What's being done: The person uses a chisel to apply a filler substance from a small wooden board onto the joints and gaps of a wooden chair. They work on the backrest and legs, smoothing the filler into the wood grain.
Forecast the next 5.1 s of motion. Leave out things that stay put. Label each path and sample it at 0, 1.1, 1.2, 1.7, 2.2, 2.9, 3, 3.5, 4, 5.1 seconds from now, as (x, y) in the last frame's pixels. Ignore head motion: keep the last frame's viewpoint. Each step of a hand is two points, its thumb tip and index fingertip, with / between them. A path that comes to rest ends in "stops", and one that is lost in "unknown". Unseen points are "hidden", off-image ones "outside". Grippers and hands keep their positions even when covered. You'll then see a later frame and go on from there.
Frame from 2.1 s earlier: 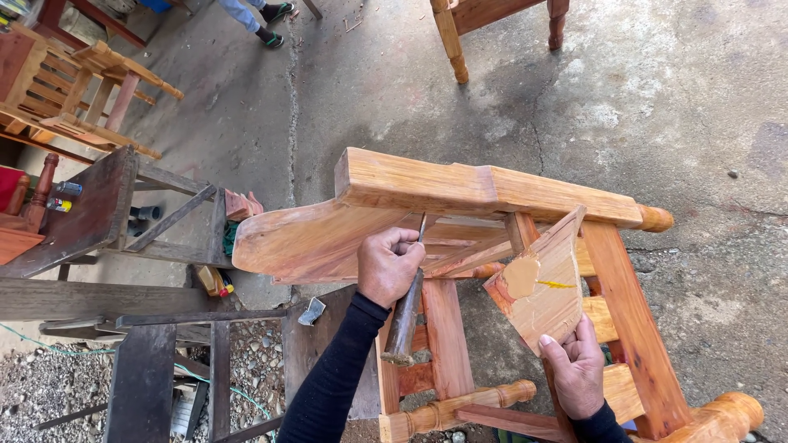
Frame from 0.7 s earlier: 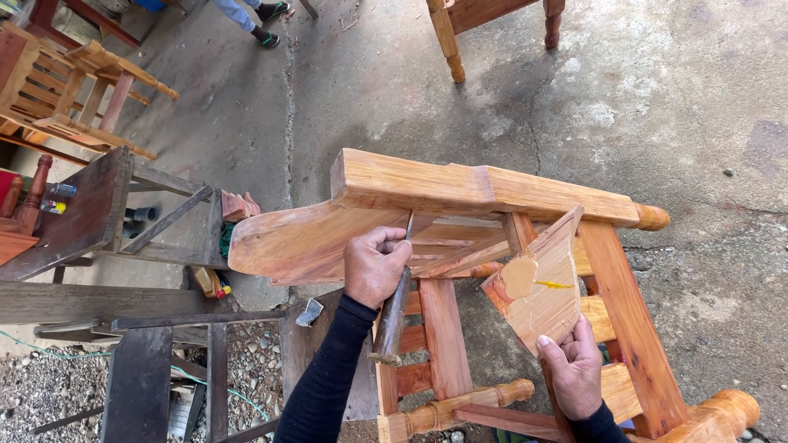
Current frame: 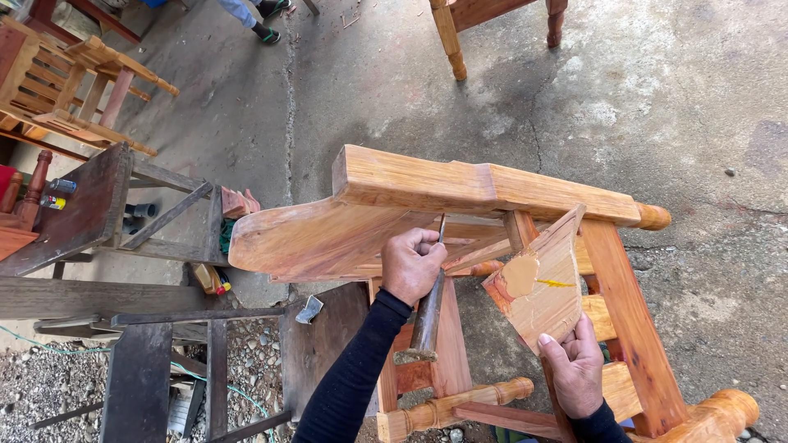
wooden-handled chisel: (431, 302) (428, 302) (429, 302) (427, 305) (419, 303) (406, 308) (401, 309) (375, 352) outside outside
small wooden board with filler: (539, 284) (538, 286) (537, 286) (540, 287) (540, 288) (542, 288) (544, 289) (546, 290) (589, 319) outside
left hand: (439, 245)/(437, 238) (435, 244)/(434, 238) (437, 243)/(435, 235) (437, 246)/(434, 240) (426, 246)/(425, 237) (414, 246)/(411, 238) (407, 248)/(405, 238) (375, 297)/(374, 282) outside outside
right hand: (545, 337)/(557, 304) (543, 339)/(555, 306) (542, 339)/(556, 306) (546, 340)/(559, 307) (545, 341)/(557, 308) (548, 342)/(559, 309) (548, 342)/(560, 309) (553, 342)/(563, 310) (615, 391)/(611, 335) outside

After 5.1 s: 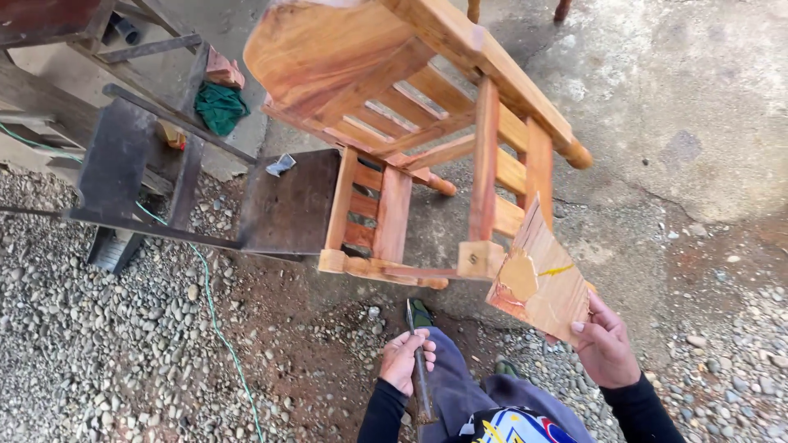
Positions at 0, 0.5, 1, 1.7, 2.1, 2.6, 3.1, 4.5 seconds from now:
wooden-handled chisel: (420, 365) (447, 380) (474, 367) (507, 357) (503, 364) (491, 332) (486, 320) (486, 306)
small wooden board with filler: (539, 278) (568, 336) (607, 326) (608, 345) (584, 350) (561, 340) (543, 340) (525, 370)
left hand: (418, 334)/(427, 332) (450, 368)/(454, 359) (471, 346)/(478, 337) (499, 337)/(508, 331) (501, 347)/(504, 340) (490, 335)/(493, 324) (488, 323)/(490, 309) (488, 299)/(503, 303)
right hand: (578, 324)/(567, 284) (610, 386)/(596, 343) (636, 377)/(625, 333) (648, 389)/(634, 355) (626, 393)/(607, 358) (609, 352)/(577, 330) (583, 346)/(559, 326) (558, 365)/(526, 344)

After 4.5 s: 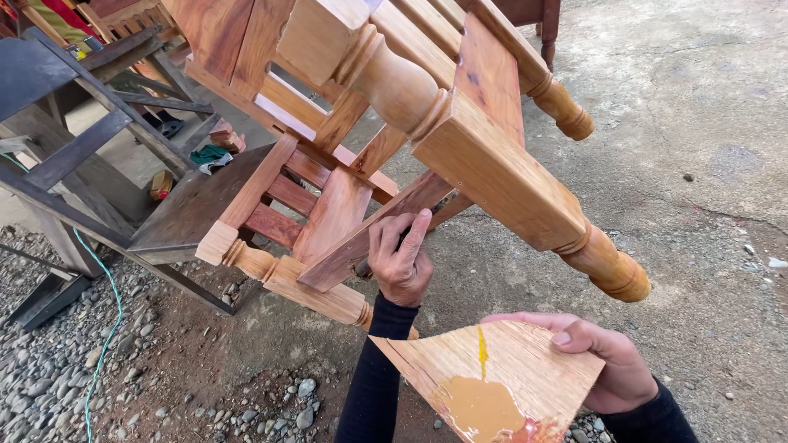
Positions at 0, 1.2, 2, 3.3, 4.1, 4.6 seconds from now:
wooden-handled chisel: (404, 234) (413, 231) (343, 202) (354, 155) (357, 224) (420, 229)
small wooden board with filler: (495, 378) (508, 370) (518, 327) (501, 320) (510, 321) (539, 331)
left hand: (414, 236)/(426, 209) (424, 231)/(431, 210) (397, 211)/(410, 191) (409, 199)/(419, 176) (388, 226)/(408, 194) (412, 256)/(415, 225)
right hand: (564, 342)/(496, 325) (580, 335)/(511, 318) (585, 306)/(529, 286) (565, 302)/(518, 282) (573, 304)/(526, 281) (614, 323)/(549, 292)

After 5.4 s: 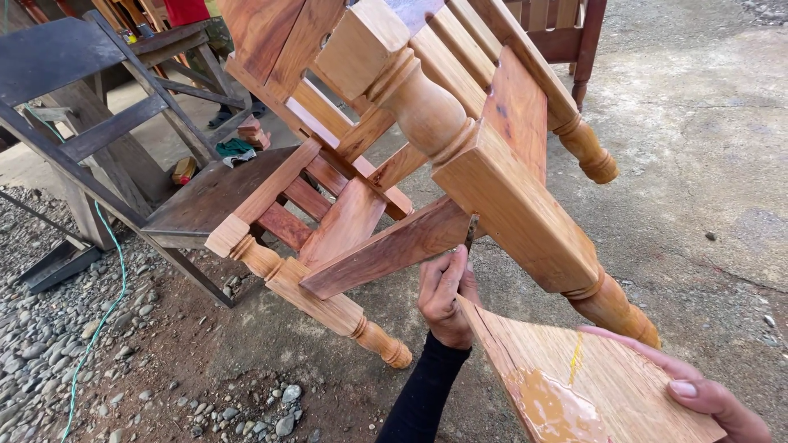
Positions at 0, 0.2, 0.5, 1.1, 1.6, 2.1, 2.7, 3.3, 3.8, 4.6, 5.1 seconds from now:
wooden-handled chisel: (468, 246) (470, 244) (470, 239) (451, 256) (423, 378) (422, 401) (434, 391) (414, 393) outside (390, 441) (445, 342)
small wooden board with filler: (585, 384) (584, 383) (583, 384) (582, 383) (553, 392) (539, 376) (540, 378) (522, 373) (479, 366) (497, 388) (554, 376)
left hand: (468, 264)/(462, 245) (470, 262)/(465, 242) (470, 259)/(465, 238) (449, 271)/(449, 249) (489, 417)/(502, 374) outside/(481, 441) (505, 440)/(493, 438) (495, 433)/(486, 433) outside (396, 435)/(380, 370) (448, 338)/(453, 307)
right hand: (671, 388)/(599, 341) (673, 388)/(597, 342) (674, 389)/(593, 342) (672, 385)/(597, 337) (623, 399)/(572, 346) (583, 408)/(574, 351) (575, 411)/(569, 353) (554, 406)/(552, 353) (517, 389)/(523, 371) (541, 391)/(518, 358) (608, 362)/(568, 354)

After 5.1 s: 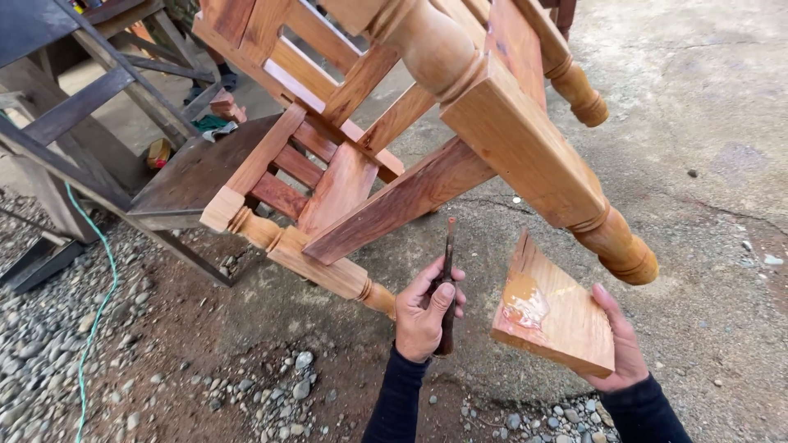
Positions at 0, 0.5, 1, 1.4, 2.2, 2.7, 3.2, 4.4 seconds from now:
wooden-handled chisel: (446, 289) (458, 245) (462, 250) (461, 236) (470, 225) (470, 223) (470, 219) (478, 251)
small wooden board with filler: (550, 310) (559, 320) (560, 318) (562, 318) (567, 321) (567, 322) (563, 324) (560, 321)
left hand: (449, 285)/(450, 256) (472, 252)/(466, 226) (470, 259)/(461, 231) (468, 248)/(465, 224) (480, 238)/(478, 217) (479, 236)/(478, 215) (481, 233)/(482, 210) (481, 256)/(479, 228)
right hand: (600, 290)/(562, 288) (609, 298)/(564, 298) (612, 298)/(574, 294) (617, 296)/(576, 289) (620, 296)/(584, 290) (620, 297)/(585, 291) (615, 297)/(582, 294) (609, 295)/(576, 293)

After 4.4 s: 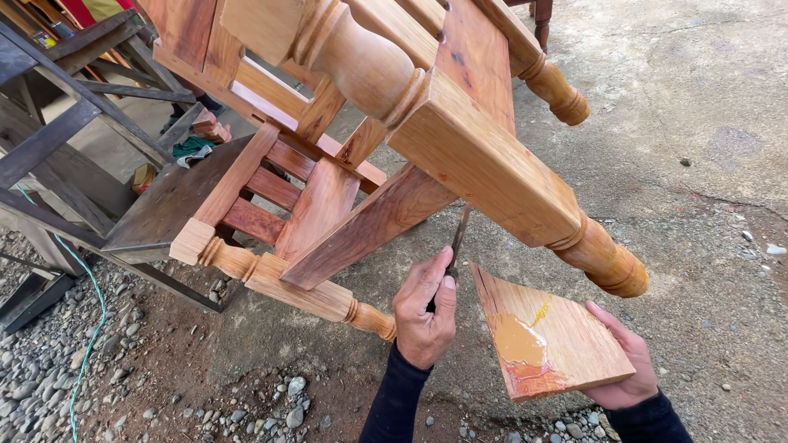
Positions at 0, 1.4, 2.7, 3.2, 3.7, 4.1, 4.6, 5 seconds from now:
wooden-handled chisel: (448, 273) (455, 270) (494, 302) (504, 302) (530, 306) (545, 302) (536, 305) (544, 308)
small wooden board with filler: (545, 336) (547, 335) (549, 340) (553, 340) (566, 344) stops
left hand: (452, 279)/(447, 248) (463, 274)/(460, 244) (500, 284)/(478, 246) (511, 284)/(488, 247) (540, 277)/(500, 244) (549, 272)/(511, 244) (540, 279)/(506, 246) (551, 282)/(515, 250)

